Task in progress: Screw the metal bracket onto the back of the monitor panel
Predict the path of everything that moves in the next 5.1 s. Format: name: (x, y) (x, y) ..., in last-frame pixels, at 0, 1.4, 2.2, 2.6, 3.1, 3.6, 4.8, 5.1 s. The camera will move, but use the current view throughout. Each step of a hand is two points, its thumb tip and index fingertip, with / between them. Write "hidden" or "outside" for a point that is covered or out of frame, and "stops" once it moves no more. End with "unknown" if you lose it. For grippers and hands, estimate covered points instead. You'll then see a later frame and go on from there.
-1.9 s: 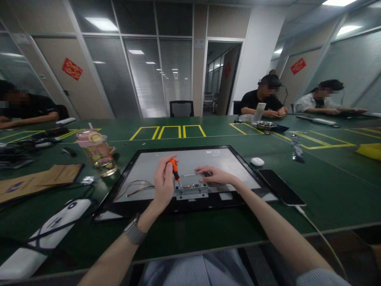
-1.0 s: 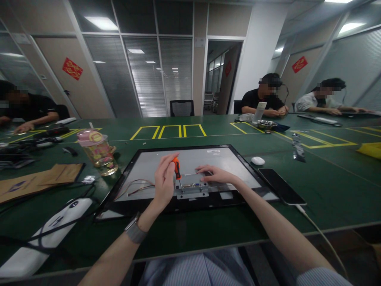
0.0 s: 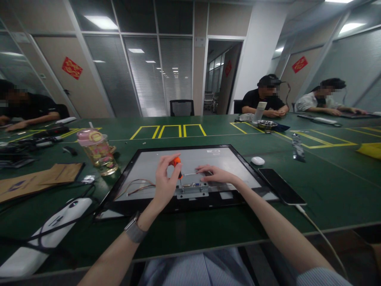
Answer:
left hand: (178, 165)/(179, 156) (176, 163)/(179, 160) (169, 160)/(177, 157) (174, 163)/(178, 161) (173, 163)/(177, 161) (170, 162)/(176, 155) (176, 164)/(177, 155) (172, 163)/(176, 154)

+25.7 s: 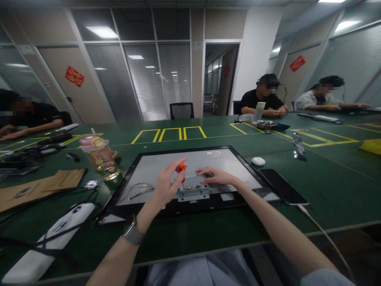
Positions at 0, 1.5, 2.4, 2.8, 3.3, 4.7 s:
orange and black screwdriver: (182, 173) (189, 175) (190, 177) (188, 175) (189, 176) (186, 180)
left hand: (182, 172)/(186, 160) (185, 171)/(189, 163) (185, 172)/(189, 167) (183, 170)/(187, 162) (186, 172)/(188, 163) (178, 172)/(187, 173)

